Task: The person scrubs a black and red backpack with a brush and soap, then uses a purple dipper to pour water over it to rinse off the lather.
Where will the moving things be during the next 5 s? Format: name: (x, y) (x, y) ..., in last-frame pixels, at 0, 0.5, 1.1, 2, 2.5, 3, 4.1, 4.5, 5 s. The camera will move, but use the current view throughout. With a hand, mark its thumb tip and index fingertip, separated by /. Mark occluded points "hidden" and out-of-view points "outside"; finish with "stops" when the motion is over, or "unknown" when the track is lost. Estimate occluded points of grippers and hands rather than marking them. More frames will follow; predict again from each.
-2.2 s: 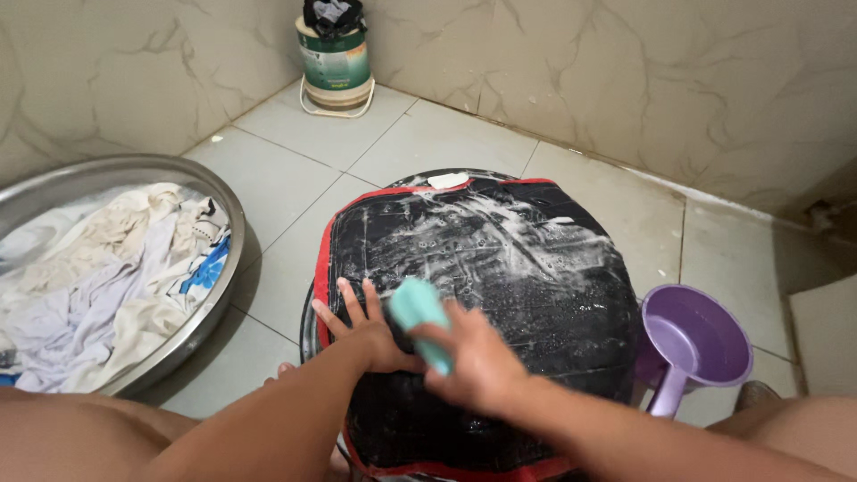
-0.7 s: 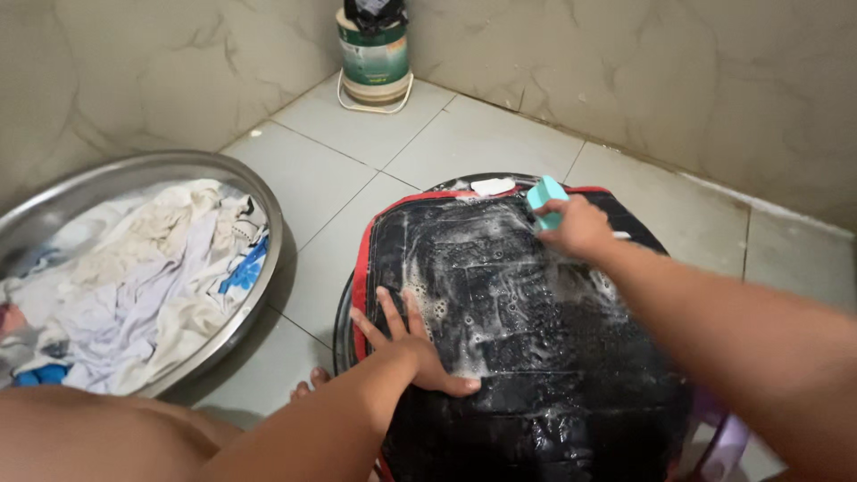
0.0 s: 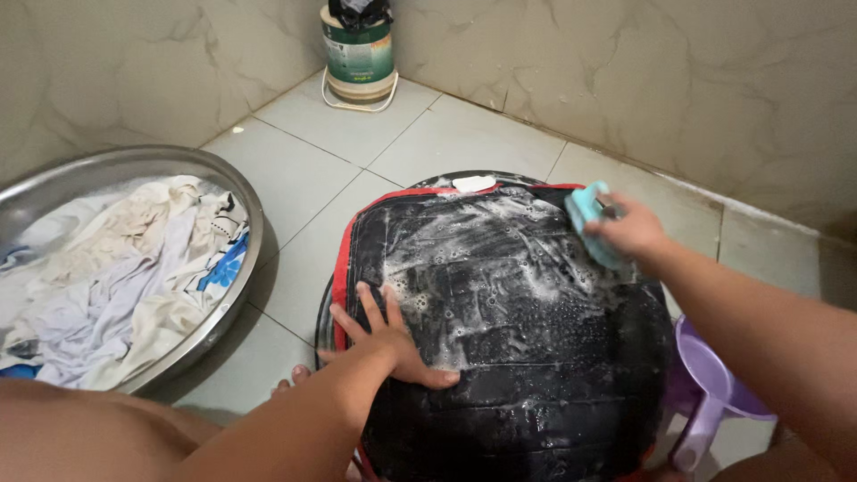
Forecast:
turquoise scrub brush: (593, 224) (524, 202) (565, 251) (604, 254) (532, 280) (496, 292) (503, 285) (541, 273) (489, 335)
black and red fabric backpack: (506, 332) (514, 320) (502, 329) (545, 380) (531, 384) (537, 382) (541, 378) (534, 377) (529, 379)
left hand: (456, 381)/(388, 300) (363, 258)/(325, 281) (412, 264)/(390, 282) (469, 343)/(437, 338) (463, 359)/(454, 335) (469, 360)/(460, 341) (465, 338)/(453, 345) (465, 298)/(450, 309) (486, 355)/(483, 345)
right hand: (589, 229)/(601, 195) (532, 202)/(532, 173) (570, 268)/(570, 245) (586, 277)/(625, 221) (538, 331)/(524, 272) (503, 353)/(492, 291) (510, 342)/(490, 284) (540, 318)/(538, 261) (517, 384)/(493, 319)

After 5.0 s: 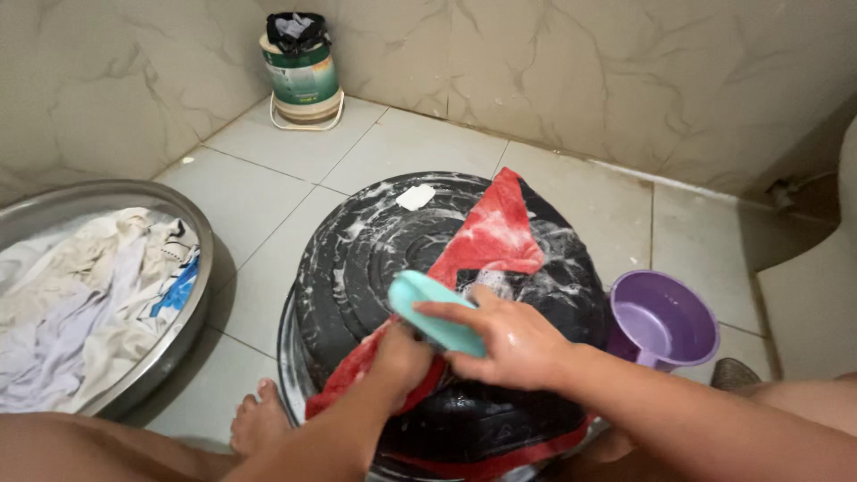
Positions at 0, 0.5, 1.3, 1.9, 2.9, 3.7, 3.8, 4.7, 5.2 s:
turquoise scrub brush: (437, 313) (457, 323) (587, 235) (483, 266) (534, 278) (546, 227) (471, 242) (461, 256) (406, 287)
black and red fabric backpack: (482, 355) (483, 357) (498, 354) (457, 331) (456, 340) (454, 320) stops
left hand: (443, 338)/(441, 331) (449, 336)/(452, 334) (438, 323)/(438, 330) (290, 268)/(308, 296) (335, 314)/(335, 311) (426, 361)/(361, 284) stops
right hand: (465, 355)/(440, 299) (477, 374)/(445, 325) (564, 267)/(584, 217) (472, 305)/(479, 247) (526, 309)/(544, 238) (530, 261)/(542, 209) (466, 282)/(467, 229) (466, 301)/(463, 249) (423, 327)/(407, 274)

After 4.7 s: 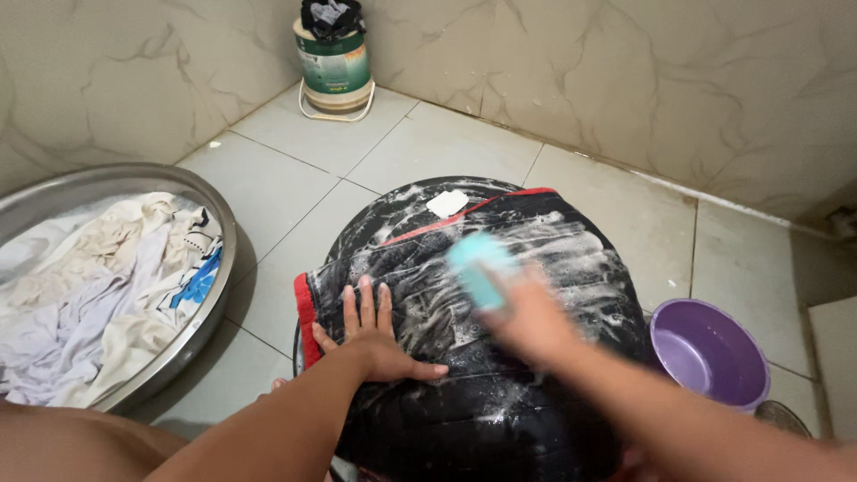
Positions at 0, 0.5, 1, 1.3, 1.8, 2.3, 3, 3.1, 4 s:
turquoise scrub brush: (482, 269) (422, 299) (485, 249) (500, 248) (414, 261) (392, 277) (547, 282) (551, 283) (432, 284)
black and red fabric backpack: (475, 340) (475, 340) (475, 340) (475, 340) (475, 340) (475, 340) (463, 340) (465, 341) (490, 354)
left hand: (443, 381)/(377, 291) (444, 383)/(378, 292) (444, 381)/(376, 290) (438, 379)/(373, 292) (442, 383)/(377, 293) (441, 385)/(391, 308) (306, 249)/(283, 286) (312, 241)/(302, 278) (415, 352)/(386, 339)
right hand: (486, 318)/(484, 262) (439, 343)/(424, 286) (481, 295)/(473, 248) (496, 285)/(500, 239) (431, 305)/(426, 243) (411, 325)/(405, 264) (534, 322)/(550, 254) (537, 325)/(552, 256) (455, 333)/(420, 268)

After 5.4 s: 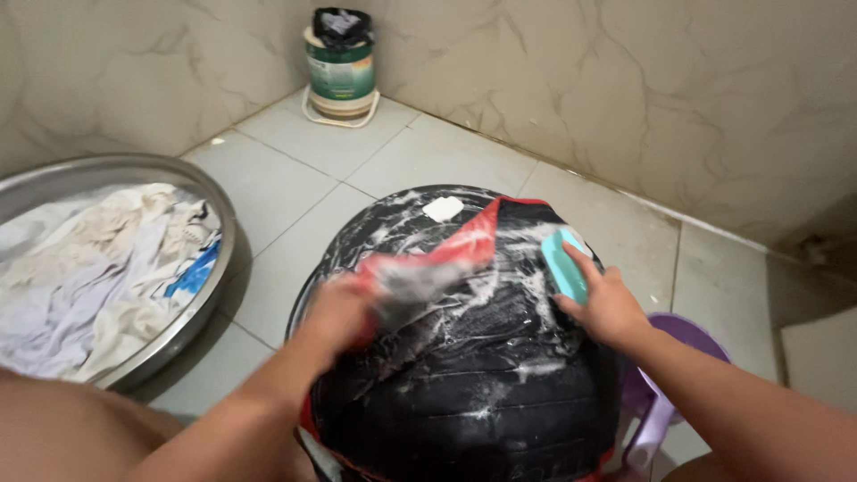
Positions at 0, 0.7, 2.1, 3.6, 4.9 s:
turquoise scrub brush: (566, 265) (420, 281) (539, 210) (486, 288) (580, 295)
black and red fabric backpack: (475, 341) (480, 339) (480, 339) (480, 339) (499, 346)
left hand: (376, 291)/(376, 296) (415, 355)/(354, 295) (418, 356)/(347, 297) (418, 354)/(348, 293) (483, 251)/(487, 220)
right hand: (560, 301)/(571, 244) (428, 323)/(423, 269) (519, 240)/(541, 194) (468, 334)/(480, 276) (568, 325)/(608, 304)

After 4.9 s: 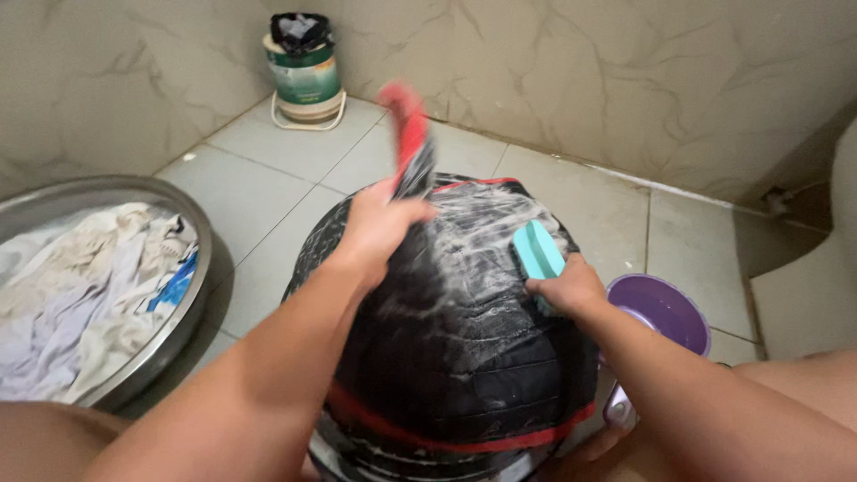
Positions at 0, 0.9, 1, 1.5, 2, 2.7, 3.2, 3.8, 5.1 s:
turquoise scrub brush: (540, 258) (573, 269) (540, 265) (521, 224) (505, 198) (547, 185) (494, 160) (541, 137) (630, 340)
black and red fabric backpack: (462, 308) (471, 307) (468, 307) (459, 318) (464, 310) (468, 312) (463, 306) (462, 270) (459, 294)
white soap bar: (410, 192) (410, 192) (410, 192) (410, 192) (415, 193) (425, 240) (425, 241) (414, 166) (404, 216)
left hand: (431, 212)/(436, 184) (405, 269)/(382, 276) (400, 263)/(388, 265) (394, 215)/(381, 217) (420, 208)/(385, 205) (422, 224)/(420, 229) (426, 223)/(405, 228) (412, 140)/(402, 137) (467, 328)/(451, 268)
right hand: (529, 286)/(566, 265) (558, 272)/(551, 279) (537, 278)/(535, 276) (503, 275)/(540, 258) (500, 275)/(534, 252) (550, 213)/(547, 219) (509, 167)/(509, 187) (568, 145)/(552, 144) (613, 334)/(602, 348)

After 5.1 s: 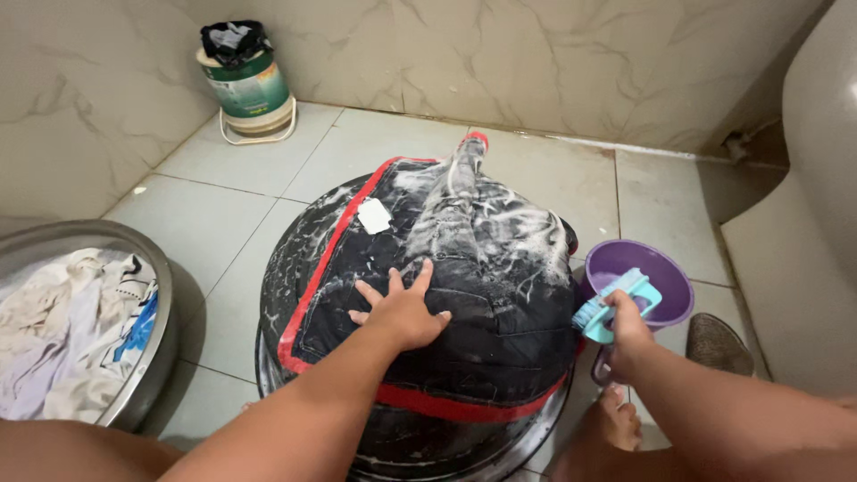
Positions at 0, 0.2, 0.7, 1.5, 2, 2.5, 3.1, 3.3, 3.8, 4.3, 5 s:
turquoise scrub brush: (617, 305) (636, 317) (638, 294) (458, 241) (478, 239) (541, 229) stops
white soap bar: (374, 216) (374, 216) (374, 216) (394, 228) (408, 236) (432, 241) (425, 257) (461, 271) (454, 270) (447, 270) (414, 242)
purple plastic dipper: (639, 284) (639, 284) (639, 284) (639, 284) (639, 284) (639, 284) (658, 277) (666, 225) (560, 124) (650, 174) (669, 316)
left hand: (455, 319)/(431, 261) (486, 309)/(427, 258) (515, 315)/(447, 240) (413, 218)/(389, 193) (426, 245)/(406, 224) (498, 272)/(443, 223) (444, 284)/(429, 252) (465, 299)/(463, 267) (489, 266)/(475, 241) (461, 292)/(451, 249) (416, 239)/(409, 237)
right hand: (603, 299)/(595, 314) (599, 302)/(599, 322) (649, 272)/(638, 296) (468, 270)/(474, 225) (483, 266)/(499, 224) (581, 221)/(586, 214) (641, 297)/(633, 317) (637, 258)/(634, 287) (561, 182)/(583, 224) (634, 210)/(636, 251) (619, 330)/(614, 342)

